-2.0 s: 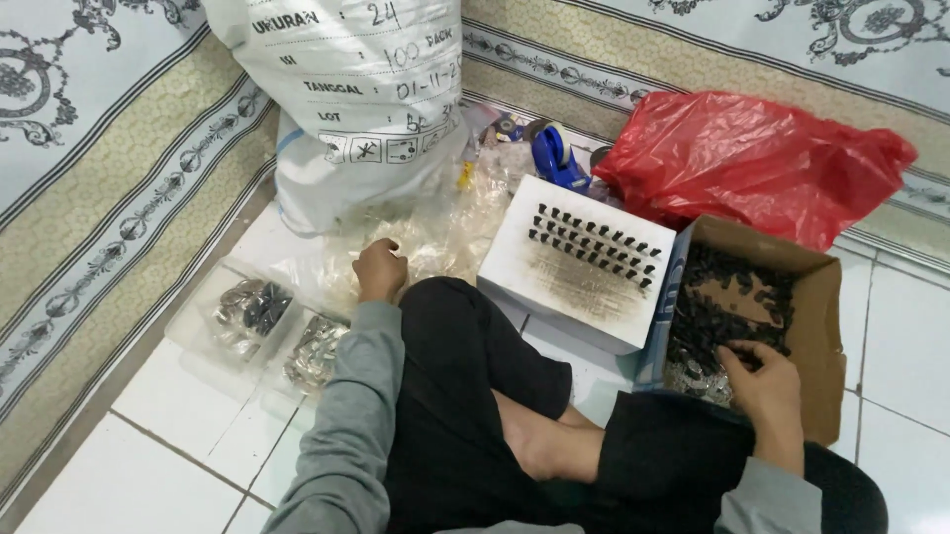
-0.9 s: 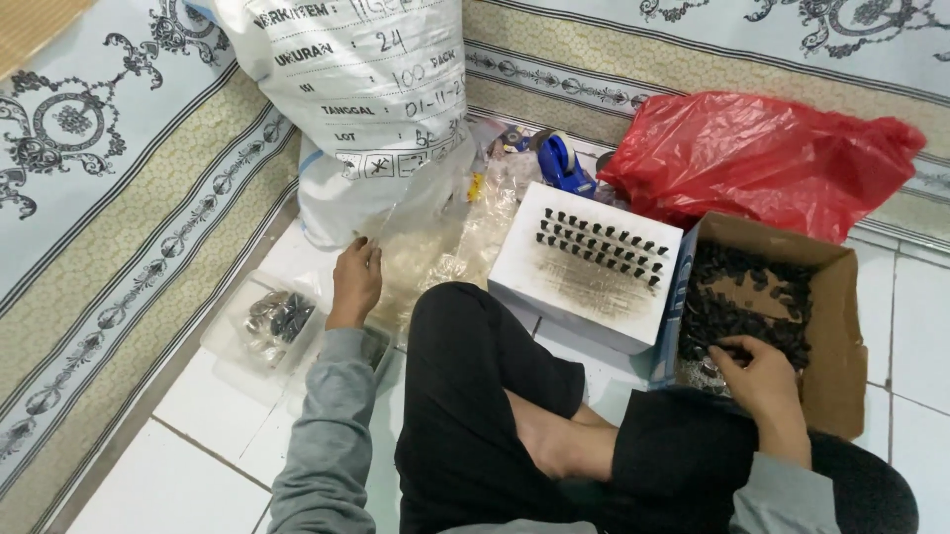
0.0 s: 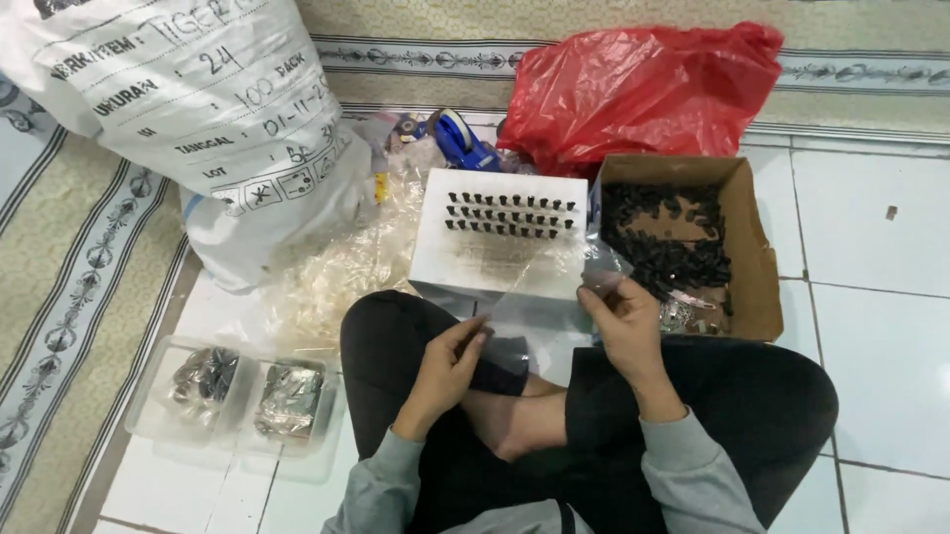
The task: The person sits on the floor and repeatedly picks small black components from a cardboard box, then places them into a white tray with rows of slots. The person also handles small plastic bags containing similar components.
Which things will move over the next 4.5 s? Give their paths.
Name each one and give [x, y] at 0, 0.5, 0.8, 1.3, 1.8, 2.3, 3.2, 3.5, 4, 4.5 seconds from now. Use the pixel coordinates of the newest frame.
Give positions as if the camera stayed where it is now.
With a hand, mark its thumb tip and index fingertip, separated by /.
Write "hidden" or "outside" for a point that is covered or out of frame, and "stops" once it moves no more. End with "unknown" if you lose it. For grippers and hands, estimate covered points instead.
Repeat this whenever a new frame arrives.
small clear plastic bag: [537, 300] [525, 315] [534, 334] [540, 352] [544, 353] [540, 347] [506, 345] [505, 344] [504, 340] [518, 346]
left hand: [485, 336]/[489, 320] [516, 316]/[499, 295] [516, 329]/[512, 310] [527, 337]/[524, 327] [528, 337]/[535, 326] [529, 346]/[534, 336] [491, 337]/[497, 330] [488, 336]/[494, 329] [489, 335]/[495, 328] [505, 347]/[506, 352]
right hand: [582, 292]/[586, 287] [538, 332]/[536, 333] [530, 350]/[538, 310] [543, 326]/[539, 324] [546, 326]/[541, 332] [553, 326]/[550, 332] [606, 307]/[610, 313] [595, 312]/[601, 314] [584, 326]/[607, 297] [536, 350]/[533, 338]

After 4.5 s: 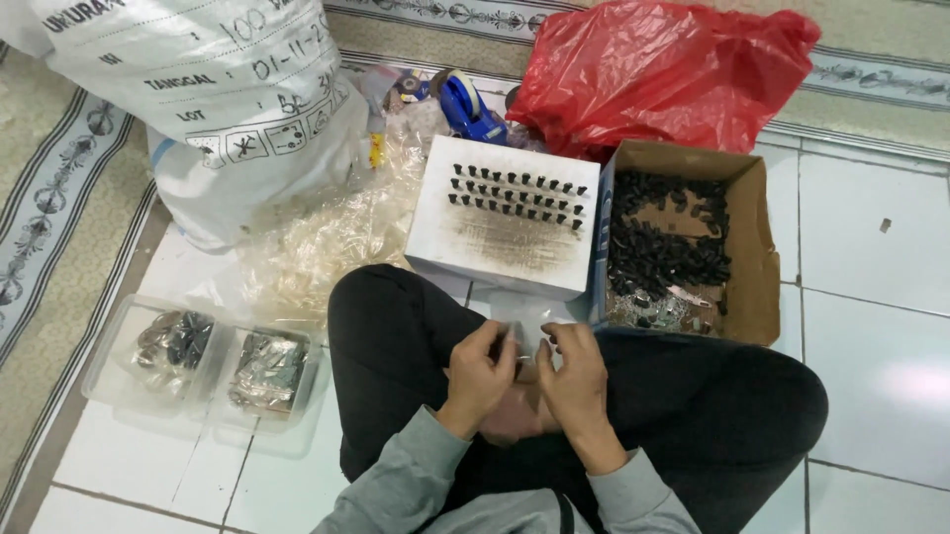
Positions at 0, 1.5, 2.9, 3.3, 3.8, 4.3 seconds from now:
left hand: [514, 336]/[515, 341] [520, 360]/[519, 360] [524, 366]/[521, 357] [510, 341]/[511, 335] [534, 360]/[517, 337] [510, 364]/[518, 342]
right hand: [545, 341]/[543, 328] [557, 364]/[562, 352] [553, 358]/[556, 354] [543, 358]/[546, 342] [534, 372]/[549, 320] [547, 352]/[556, 319]

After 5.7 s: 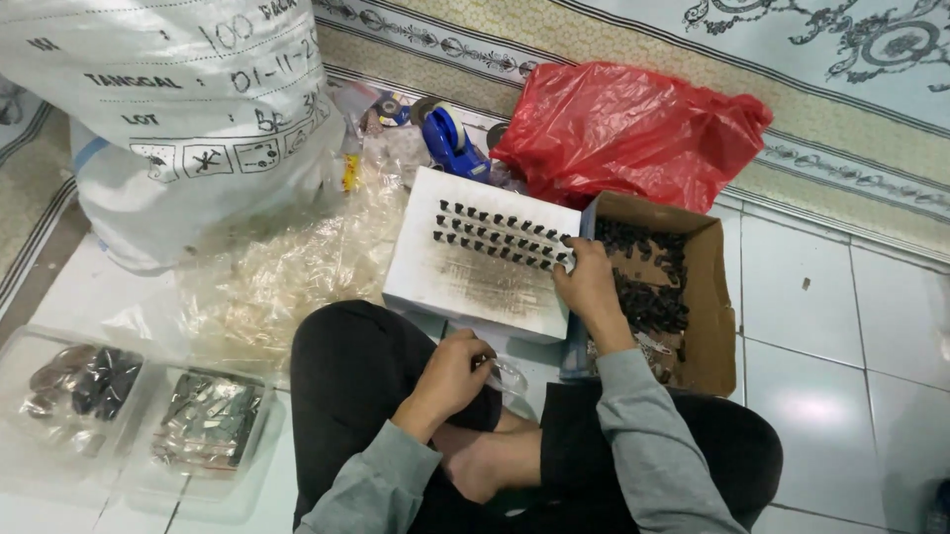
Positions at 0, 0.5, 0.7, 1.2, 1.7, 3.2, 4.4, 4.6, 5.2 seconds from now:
small clear plastic bag: [506, 380] [508, 373] [509, 374] [513, 372] [509, 374] [518, 383] [509, 365] stops
bunch of small black components: [567, 258] [571, 251] [574, 244] [574, 241] [515, 364] [523, 373] hidden hidden hidden
left hand: [489, 363]/[493, 359] [492, 361]/[496, 357] [493, 363]/[498, 360] [495, 360]/[497, 357] [499, 351]/[499, 350] [513, 392]/[519, 359] [494, 360]/[500, 335] stops
right hand: [559, 266]/[566, 245] [566, 255]/[566, 247] [574, 250]/[572, 242] [567, 245]/[567, 239] [514, 371]/[509, 363] [525, 373]/[527, 369] [534, 278]/[545, 234] [535, 267]/[542, 241] [553, 253]/[557, 236]

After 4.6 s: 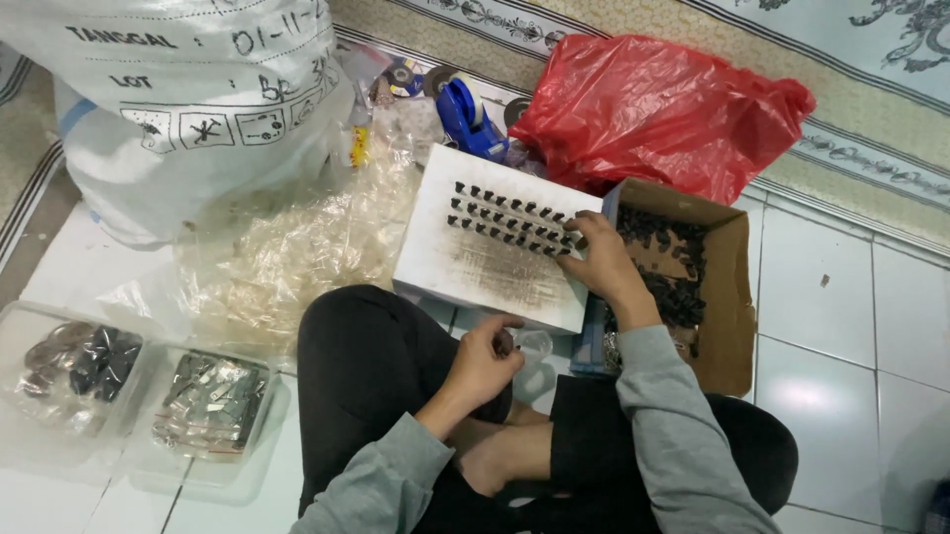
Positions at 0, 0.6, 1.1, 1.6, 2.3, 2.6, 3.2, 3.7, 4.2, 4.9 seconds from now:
small clear plastic bag: [531, 356] [530, 354] [530, 356] [530, 370] [537, 386] [534, 383] [537, 368] [539, 368] [537, 361] [541, 371]
bunch of small black components: [568, 240] [586, 230] [592, 233] [527, 341] [545, 358] hidden hidden hidden hidden hidden
bunch of small black components: [552, 236] [552, 236] [552, 236] [552, 236] [552, 236] [552, 236] [561, 242] [576, 228] [560, 307] [546, 365]
left hand: [516, 353]/[522, 327] [516, 350]/[522, 326] [512, 339]/[518, 332] [525, 363]/[536, 340] [528, 382]/[545, 349] [523, 375]/[534, 346] [524, 365]/[533, 337] [526, 366]/[536, 338] [519, 357]/[527, 327] [525, 370]/[538, 331]
right hand: [558, 257]/[566, 229] [576, 242]/[582, 224] [577, 233]/[581, 225] [520, 354]/[525, 346] [542, 361]/[549, 359] [542, 347]/[547, 340] [551, 250]/[558, 231] [568, 229]/[573, 208] [556, 318]/[556, 298] [558, 377]/[545, 359]

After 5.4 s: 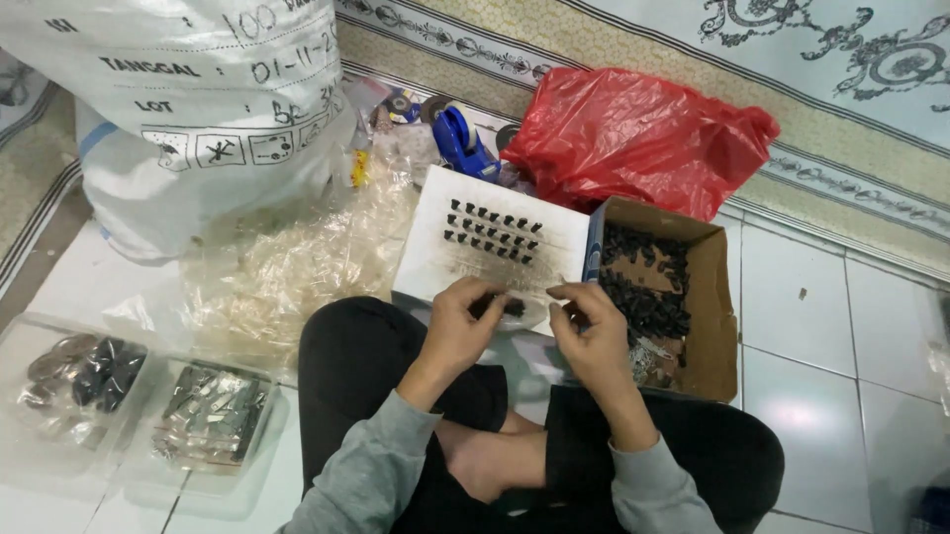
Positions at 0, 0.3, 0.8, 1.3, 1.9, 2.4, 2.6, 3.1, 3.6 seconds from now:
small clear plastic bag: [521, 307] [490, 282] [488, 279] [492, 282] [486, 290] [490, 286] stops
bunch of small black components: [531, 243] [531, 243] [536, 242] [538, 225] [495, 290] [497, 286] hidden hidden hidden
bunch of small black components: [520, 240] [520, 240] [520, 240] [520, 240] [520, 240] [520, 240] [520, 240] [523, 231] [532, 225]
left hand: [503, 296]/[509, 286] [473, 276]/[476, 273] [474, 275]/[481, 270] [476, 276]/[481, 273] [476, 277]/[479, 274] [481, 281]/[488, 277] [477, 276]/[483, 274] stops
right hand: [554, 305]/[548, 292] [522, 258]/[545, 228] [527, 244]/[529, 237] [535, 227]/[536, 216] [491, 299]/[486, 287] [490, 292]/[495, 281] [514, 280]/[516, 265] [514, 234]/[525, 208] [528, 226]/[527, 219]

